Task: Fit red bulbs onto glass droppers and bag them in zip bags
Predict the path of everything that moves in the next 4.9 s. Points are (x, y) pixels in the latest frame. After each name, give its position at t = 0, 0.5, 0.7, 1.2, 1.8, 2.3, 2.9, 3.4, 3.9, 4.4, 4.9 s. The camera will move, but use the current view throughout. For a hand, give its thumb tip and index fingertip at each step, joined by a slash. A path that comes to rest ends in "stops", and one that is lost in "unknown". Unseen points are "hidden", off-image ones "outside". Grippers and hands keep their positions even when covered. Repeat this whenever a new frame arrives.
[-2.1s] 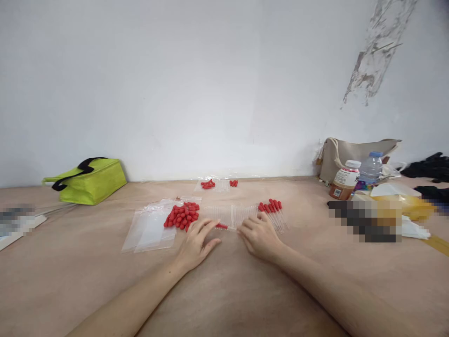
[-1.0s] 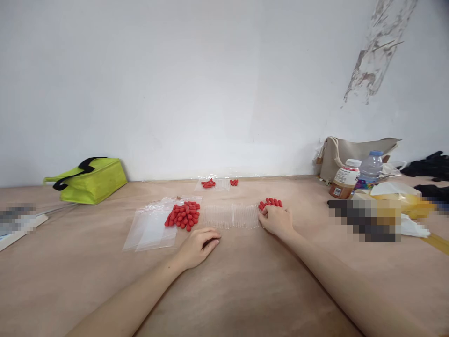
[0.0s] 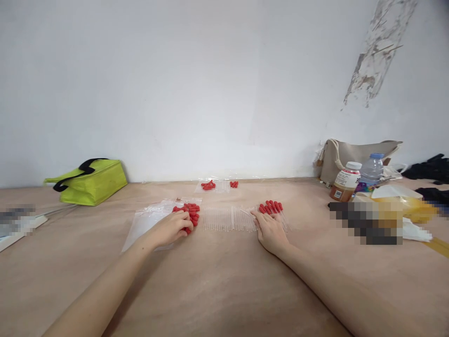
red rubber bulb: (189, 225) (215, 232) (214, 230) (218, 228) (220, 230) (221, 238) (221, 245) (237, 207) (269, 205) (267, 206) hidden
clear glass dropper tube: (249, 213) (246, 217) (244, 221) (233, 230) (233, 231) (233, 238) (233, 244) (247, 216) (274, 215) hidden hidden
left hand: (186, 232)/(191, 236) (213, 230)/(213, 231) (218, 235)/(214, 233) (217, 230)/(221, 225) (219, 231)/(224, 229) (223, 238)/(227, 240) (226, 246)/(228, 249) (215, 236)/(219, 222) (217, 242)/(222, 240) stops
right hand: (258, 220)/(251, 214) (256, 222)/(249, 220) (251, 224)/(245, 223) (241, 233)/(235, 232) (241, 234)/(235, 233) (240, 238)/(232, 238) (239, 243)/(239, 248) (251, 218)/(252, 224) (271, 212)/(272, 214) (265, 212)/(268, 216) (262, 212)/(263, 216)

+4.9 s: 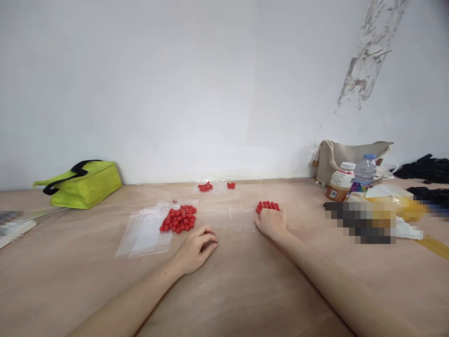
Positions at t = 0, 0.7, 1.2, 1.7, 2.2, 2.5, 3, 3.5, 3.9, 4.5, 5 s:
red rubber bulb: hidden hidden (190, 201) (190, 193) (199, 238) (215, 237) (218, 238) (220, 243) (222, 246) (218, 249) (224, 224)
clear glass dropper tube: (255, 218) (242, 227) (242, 229) (244, 229) (240, 230) (237, 230) (233, 238) (232, 242) (232, 243) (232, 248) (237, 231)
left hand: (214, 244)/(219, 244) (183, 201)/(182, 203) (193, 204)/(195, 202) (196, 197)/(196, 196) (208, 236)/(200, 237) (217, 236)/(216, 230) (221, 242)/(223, 240) (221, 243)/(226, 245) (223, 247)/(227, 252) (225, 251)/(227, 254) (213, 243)/(217, 229)
right hand: (259, 213)/(261, 217) (251, 230)/(246, 229) (254, 234)/(244, 230) (253, 234)/(247, 235) (247, 232)/(243, 233) (243, 233)/(241, 234) (243, 241)/(241, 242) (241, 241)/(237, 243) (242, 240)/(236, 244) (239, 247)/(241, 253) (245, 231)/(247, 237)

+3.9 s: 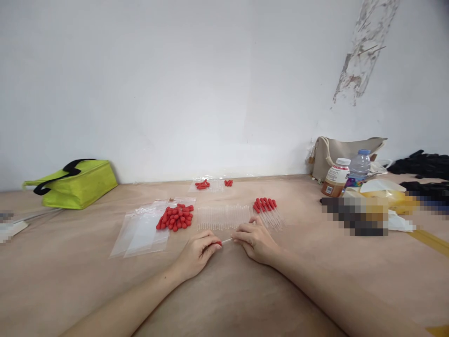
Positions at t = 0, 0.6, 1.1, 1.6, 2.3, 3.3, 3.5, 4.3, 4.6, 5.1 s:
red rubber bulb: (218, 243) (215, 247) (221, 222) (263, 202) hidden hidden hidden hidden hidden hidden
clear glass dropper tube: (229, 241) (229, 245) (233, 228) (267, 213) hidden hidden hidden hidden hidden hidden
red rubber bulb: hidden hidden hidden hidden hidden (180, 202) (181, 204) (212, 238) stops
clear glass dropper tube: hidden hidden hidden hidden (251, 217) (250, 219) (252, 218) (237, 228) (235, 230) (230, 237)
left hand: (220, 244)/(224, 249) (222, 248)/(223, 251) (210, 240)/(214, 226) (212, 242)/(216, 245) (213, 243)/(216, 245) (183, 202)/(184, 203) (184, 207)/(185, 206) (214, 238)/(209, 237) (217, 237)/(222, 236) (219, 241)/(223, 238)
right hand: (239, 237)/(233, 241) (236, 244)/(238, 250) (241, 228)/(244, 234) (265, 208)/(267, 209) (255, 210)/(258, 214) (259, 225)/(251, 219) (260, 224)/(252, 221) (246, 231)/(242, 232) (244, 236)/(240, 237) (239, 240)/(237, 242)

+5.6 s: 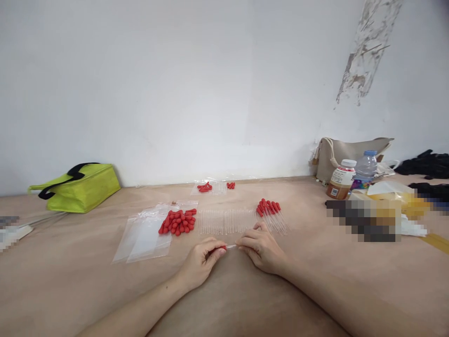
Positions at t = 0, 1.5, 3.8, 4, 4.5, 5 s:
red rubber bulb: hidden hidden (193, 203) (194, 196) (213, 240) (216, 245)
clear glass dropper tube: hidden hidden (256, 218) (254, 217) (252, 212) (234, 242)
left hand: (224, 249)/(230, 251) (227, 257)/(228, 239) (196, 206)/(195, 207) (195, 193)/(199, 196) (214, 243)/(209, 243) (220, 250)/(222, 245)
right hand: (244, 244)/(238, 248) (240, 250)/(240, 257) (263, 220)/(259, 216) (262, 220)/(258, 215) (256, 216)/(255, 219) (243, 246)/(236, 245)

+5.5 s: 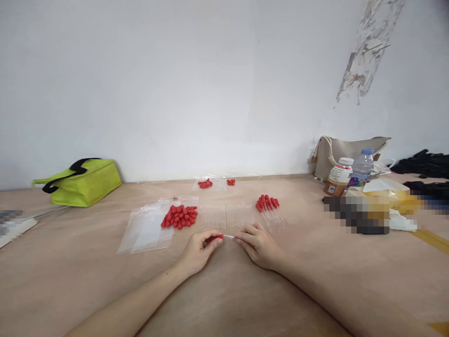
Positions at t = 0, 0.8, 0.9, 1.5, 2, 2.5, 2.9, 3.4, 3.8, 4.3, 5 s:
red rubber bulb: (218, 238) (220, 247) (220, 248) (227, 232) (267, 197) (261, 198) (266, 195) (266, 200) (267, 200) (267, 199) hidden
clear glass dropper tube: (232, 238) (232, 245) (232, 245) (241, 232) (271, 210) (266, 211) (270, 208) (270, 213) hidden hidden hidden
left hand: (222, 239)/(225, 240) (226, 248)/(228, 252) (227, 249)/(228, 254) (214, 240)/(221, 231) (219, 241)/(222, 238) stops
right hand: (241, 240)/(233, 239) (240, 245)/(237, 249) (240, 245)/(237, 250) (247, 233)/(243, 234) (273, 205)/(271, 204) (266, 208)/(265, 205) (269, 207)/(269, 204) (266, 208)/(269, 209) (267, 208)/(273, 211) (263, 208)/(270, 221) (260, 211)/(263, 215)

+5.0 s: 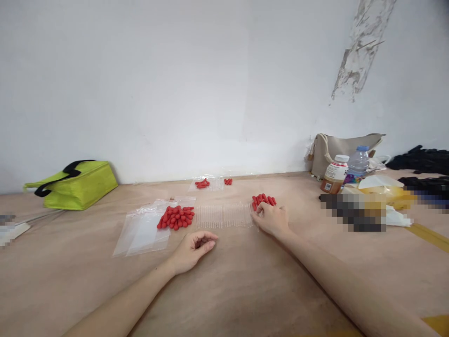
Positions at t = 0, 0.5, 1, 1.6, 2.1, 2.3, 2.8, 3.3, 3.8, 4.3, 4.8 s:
red rubber bulb: hidden hidden (189, 213) (189, 204) (210, 227) (210, 232) (216, 233) (217, 240) (215, 242) (214, 244) (253, 192)
clear glass dropper tube: hidden hidden (249, 215) (249, 208) (234, 219) (231, 229) (228, 232) (228, 237) (228, 240) (227, 242) (259, 205)
left hand: (215, 243)/(219, 240) (215, 242)/(218, 240) (194, 216)/(192, 220) (189, 206)/(190, 206) (210, 227)/(212, 224) (214, 234)/(208, 233) (217, 233)/(221, 237) (221, 239)/(221, 247) (222, 241)/(221, 247) (222, 243)/(221, 248) (214, 241)/(217, 224)
right hand: (256, 210)/(260, 214) (259, 212)/(260, 215) (253, 211)/(256, 214) (253, 211)/(259, 219) (241, 226)/(236, 221) (239, 233)/(231, 231) (238, 235)/(233, 234) (237, 234)/(229, 236) (236, 238)/(235, 243) (231, 241)/(233, 248) (256, 208)/(253, 210)

